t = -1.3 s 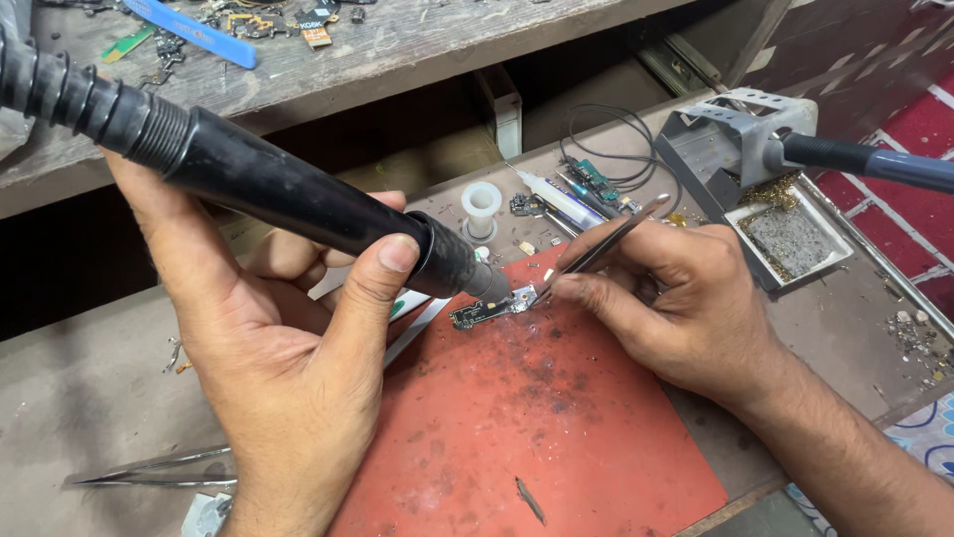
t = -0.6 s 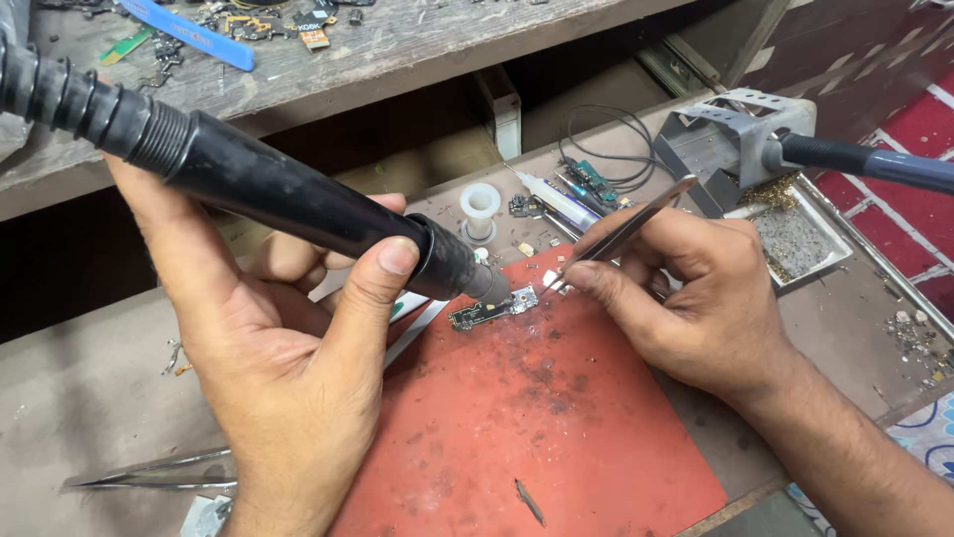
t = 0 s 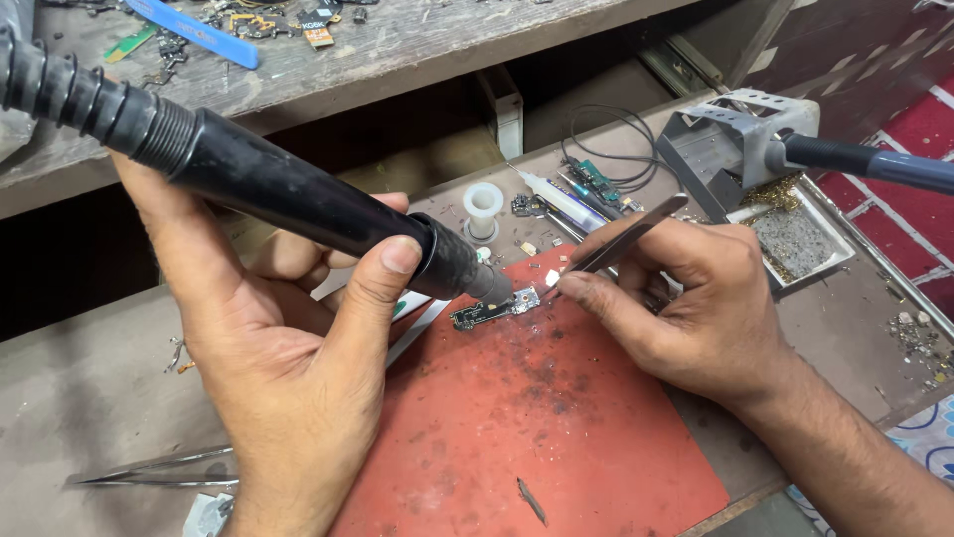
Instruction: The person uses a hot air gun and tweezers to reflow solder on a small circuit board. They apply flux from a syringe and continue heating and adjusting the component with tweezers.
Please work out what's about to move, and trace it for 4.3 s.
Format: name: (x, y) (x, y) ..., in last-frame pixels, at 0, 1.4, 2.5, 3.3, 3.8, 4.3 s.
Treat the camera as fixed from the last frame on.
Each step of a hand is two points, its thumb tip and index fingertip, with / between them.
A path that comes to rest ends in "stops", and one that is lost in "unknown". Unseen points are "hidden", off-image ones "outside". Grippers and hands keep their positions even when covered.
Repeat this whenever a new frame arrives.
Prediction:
metal tweezers: (614, 246) (609, 259) (599, 262) stops

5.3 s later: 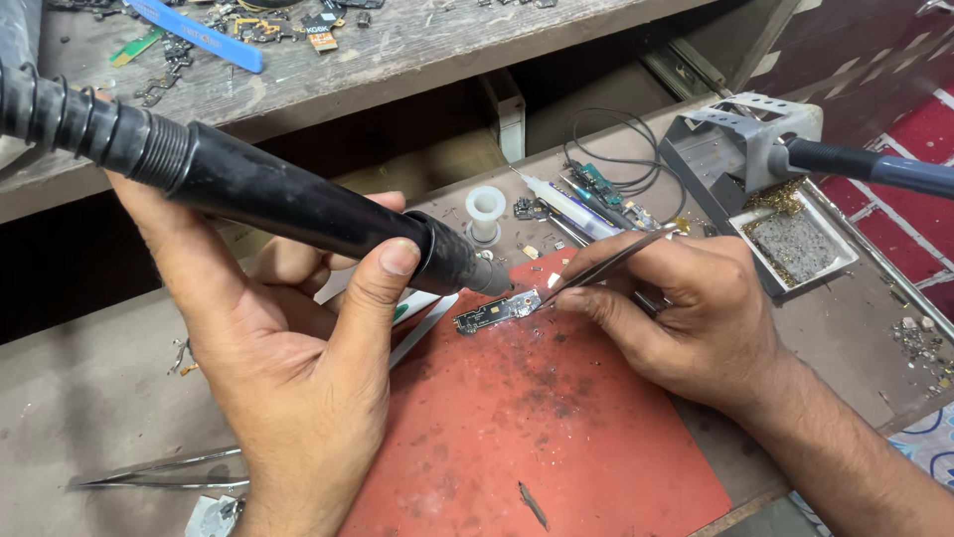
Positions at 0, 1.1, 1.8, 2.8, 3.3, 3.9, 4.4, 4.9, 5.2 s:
black hot air gun: (276, 197) (278, 197) (281, 198) (287, 200) (282, 199) (269, 195) (256, 192) (283, 196) (279, 194)
left hand: (399, 247)/(125, 149) (401, 249)/(122, 147) (406, 260)/(136, 154) (410, 255)/(133, 142) (408, 252)/(124, 138) (399, 245)/(115, 151) (382, 245)/(90, 144) (406, 252)/(126, 150) (402, 244)/(119, 139)

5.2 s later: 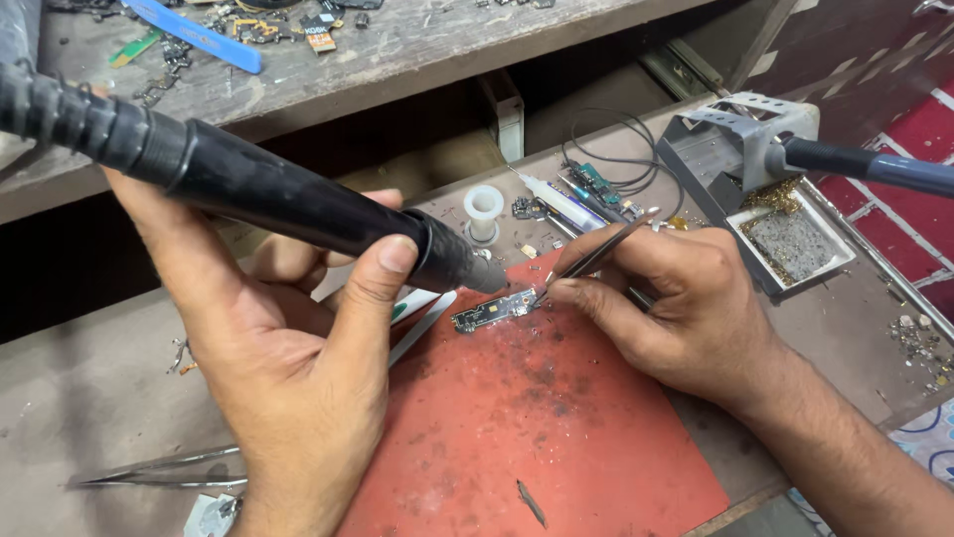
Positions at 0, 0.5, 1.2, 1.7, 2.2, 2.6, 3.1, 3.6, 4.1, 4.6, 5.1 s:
black hot air gun: (273, 192) (269, 191) (268, 194) (274, 193) (279, 196) (290, 200) (284, 202) (283, 203) (198, 190) (189, 189) (182, 195)
metal tweezers: (593, 255) (597, 253) (595, 255) (596, 255) (603, 251) (605, 250) (606, 238) (605, 240) (606, 245) (705, 183) (671, 196)
left hand: (396, 242)/(114, 138) (393, 241)/(105, 145) (392, 241)/(103, 147) (395, 248)/(118, 163) (401, 245)/(125, 156) (407, 252)/(135, 164) (408, 243)/(123, 146) (402, 255)/(134, 170) (343, 230)/(9, 169) (346, 234)/(23, 188) (337, 233)/(29, 203)
right hand: (564, 289)/(558, 264) (569, 286)/(562, 263) (567, 292)/(560, 269) (568, 287)/(561, 263) (571, 285)/(567, 264) (569, 284)/(564, 264) (581, 273)/(572, 256) (582, 277)/(572, 260) (577, 281)/(571, 262) (646, 213)/(655, 186) (618, 228)/(618, 205)

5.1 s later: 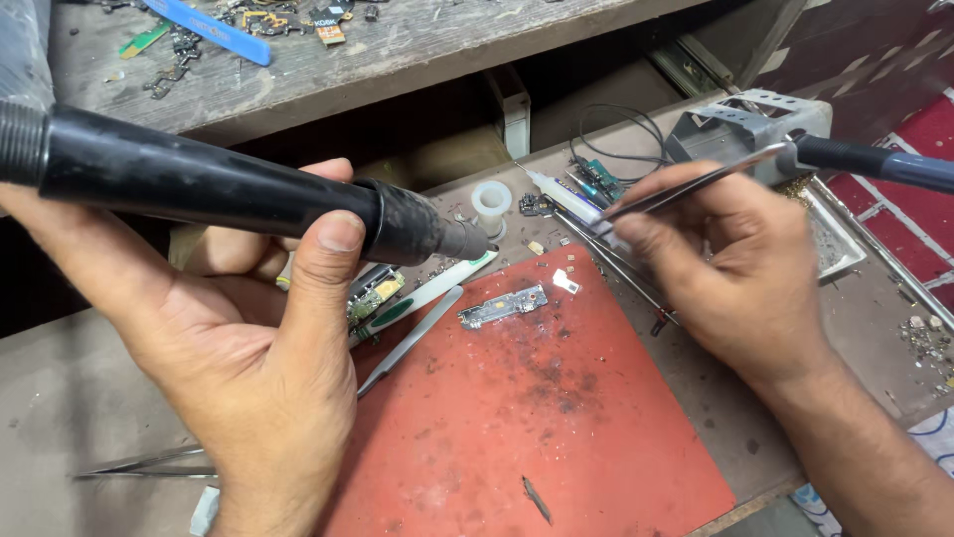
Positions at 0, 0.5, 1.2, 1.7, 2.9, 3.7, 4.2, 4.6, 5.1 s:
black hot air gun: (188, 179) (207, 182) (228, 186) (250, 187) (303, 196) (297, 196) (314, 201) (288, 190) (292, 190)
metal tweezers: (683, 189) (631, 223) (634, 225) (629, 241) (635, 237) (635, 233) (645, 226) (644, 225) (637, 230)
left hand: (343, 220)/(36, 185) (360, 224)/(25, 168) (382, 230)/(63, 149) (388, 236)/(93, 151) (423, 249)/(152, 138) (419, 245)/(141, 138) (422, 253)/(182, 148) (414, 246)/(139, 136) (419, 244)/(136, 130)
right hand: (627, 221)/(628, 199) (597, 251)/(601, 226) (602, 247)/(601, 225) (597, 259)/(593, 242) (602, 255)/(602, 236) (603, 253)/(603, 235) (609, 247)/(613, 220) (607, 250)/(611, 224) (606, 249)/(604, 236)

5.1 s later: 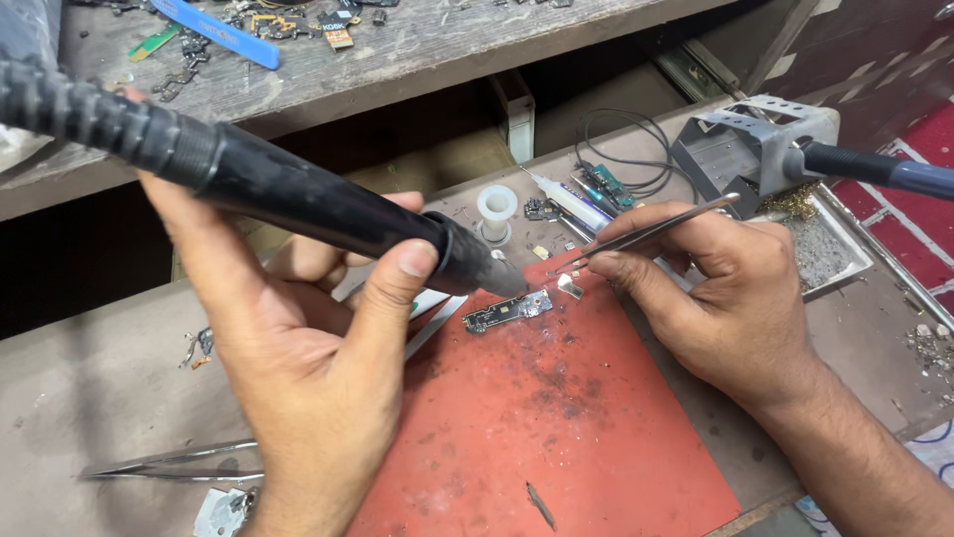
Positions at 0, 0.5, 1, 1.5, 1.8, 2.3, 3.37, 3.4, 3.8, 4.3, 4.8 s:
black hot air gun: (300, 194) (303, 199) (319, 201) (311, 201) (295, 192) (242, 186) (250, 187) (250, 188) (253, 187) (254, 187) (263, 189)
metal tweezers: (639, 234) (634, 236) (635, 236) (634, 237) (628, 245) (623, 252) stops
left hand: (425, 248)/(144, 134) (426, 252)/(148, 144) (433, 261)/(187, 155) (435, 251)/(156, 138) (414, 244)/(134, 147) (379, 226)/(63, 139) (384, 229)/(72, 152) (384, 231)/(74, 152) (382, 234)/(80, 158) (385, 227)/(69, 140) (393, 235)/(103, 144)
right hand: (608, 254)/(607, 241) (606, 258)/(605, 241) (603, 259)/(605, 242) (605, 257)/(605, 242) (601, 264)/(601, 245) (590, 278)/(593, 253) stops

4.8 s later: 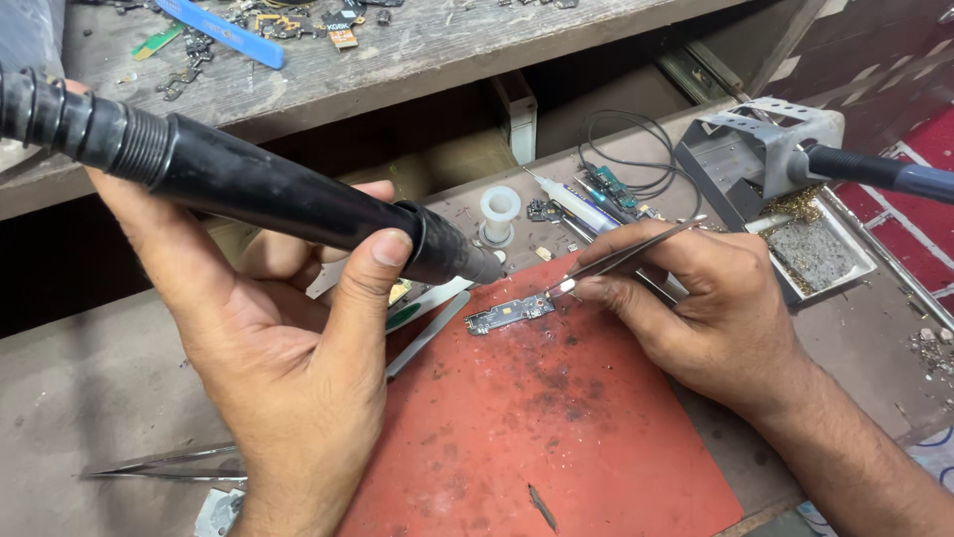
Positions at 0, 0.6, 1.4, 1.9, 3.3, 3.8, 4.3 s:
left hand: (392, 234)/(104, 142) (389, 231)/(78, 144) (390, 231)/(82, 138) (396, 233)/(78, 138) (394, 234)/(91, 140) (395, 233)/(101, 148) (396, 234)/(98, 136)

